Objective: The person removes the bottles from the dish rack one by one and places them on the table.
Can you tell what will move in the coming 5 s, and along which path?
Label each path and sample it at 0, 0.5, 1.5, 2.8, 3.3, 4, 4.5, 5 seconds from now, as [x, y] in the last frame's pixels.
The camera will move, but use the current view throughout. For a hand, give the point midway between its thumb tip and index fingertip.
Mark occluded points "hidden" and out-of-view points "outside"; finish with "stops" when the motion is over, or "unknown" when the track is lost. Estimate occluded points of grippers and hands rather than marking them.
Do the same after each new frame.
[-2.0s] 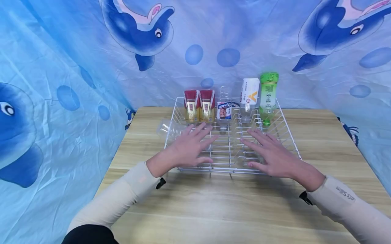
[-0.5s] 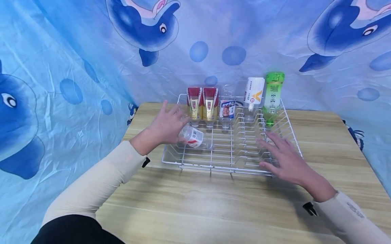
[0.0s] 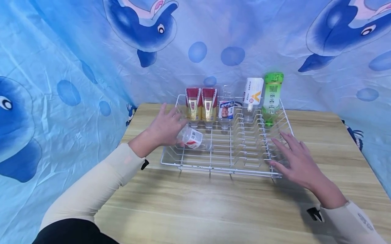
clear bottle with red and white label: [187, 135] [187, 135] [190, 134] [204, 113] [206, 110] [210, 114] [214, 114] [221, 116]
left hand: [183, 133] [181, 134] [180, 133] [189, 119] [194, 121] [203, 126] [208, 127] [213, 129]
right hand: [269, 151] [274, 150] [287, 153] [288, 152] unknown

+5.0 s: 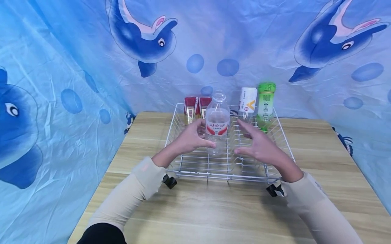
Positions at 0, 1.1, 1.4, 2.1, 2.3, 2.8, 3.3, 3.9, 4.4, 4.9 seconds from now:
clear bottle with red and white label: [218, 123] [225, 128] [224, 128] [231, 129] [234, 129] [243, 128] [258, 128] [275, 124] [298, 120] [318, 122]
left hand: [210, 136] [216, 142] [217, 143] [204, 143] [198, 147] [186, 151] [180, 152] unknown
right hand: [233, 136] [219, 142] [219, 142] [226, 141] [229, 141] [238, 142] [250, 141] [268, 136] [291, 131] [307, 130]

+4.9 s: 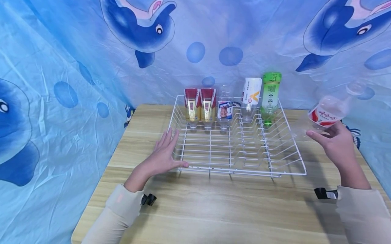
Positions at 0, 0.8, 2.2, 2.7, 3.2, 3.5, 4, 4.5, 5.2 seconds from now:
clear bottle with red and white label: [326, 114] [327, 120] [319, 129] [318, 130] stops
right hand: [314, 123] [315, 129] [310, 139] [309, 140] [308, 140] [326, 134] [344, 114] [332, 106] [308, 102]

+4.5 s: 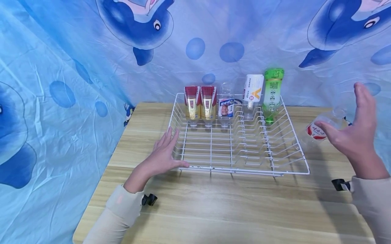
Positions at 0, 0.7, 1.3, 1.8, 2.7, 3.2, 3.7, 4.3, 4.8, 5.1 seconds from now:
right hand: [338, 104] [312, 100] [287, 99] [275, 100] [261, 99] [261, 98] [256, 97] [253, 96] stops

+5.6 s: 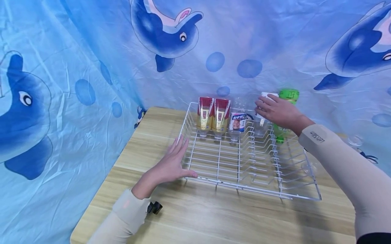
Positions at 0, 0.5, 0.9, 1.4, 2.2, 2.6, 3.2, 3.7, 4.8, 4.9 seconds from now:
clear bottle with white and orange label: [264, 115] [264, 115] [264, 114] [265, 113] [268, 108] [269, 104] [272, 102] [272, 107] [269, 111] [269, 111]
right hand: [264, 111] [263, 111] [263, 111] [264, 111] [268, 105] [270, 101] [273, 101] [274, 105] [271, 111] [270, 111]

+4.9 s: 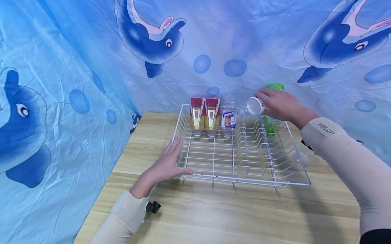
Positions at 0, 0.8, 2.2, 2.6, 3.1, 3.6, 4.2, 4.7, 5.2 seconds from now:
clear bottle with white and orange label: [255, 106] [257, 103] [259, 100] [258, 102] [255, 105] [254, 106] [249, 108] [243, 111] [240, 113]
right hand: [257, 105] [256, 103] [255, 103] [254, 105] [251, 109] [250, 109] [245, 112] [239, 116] [236, 119]

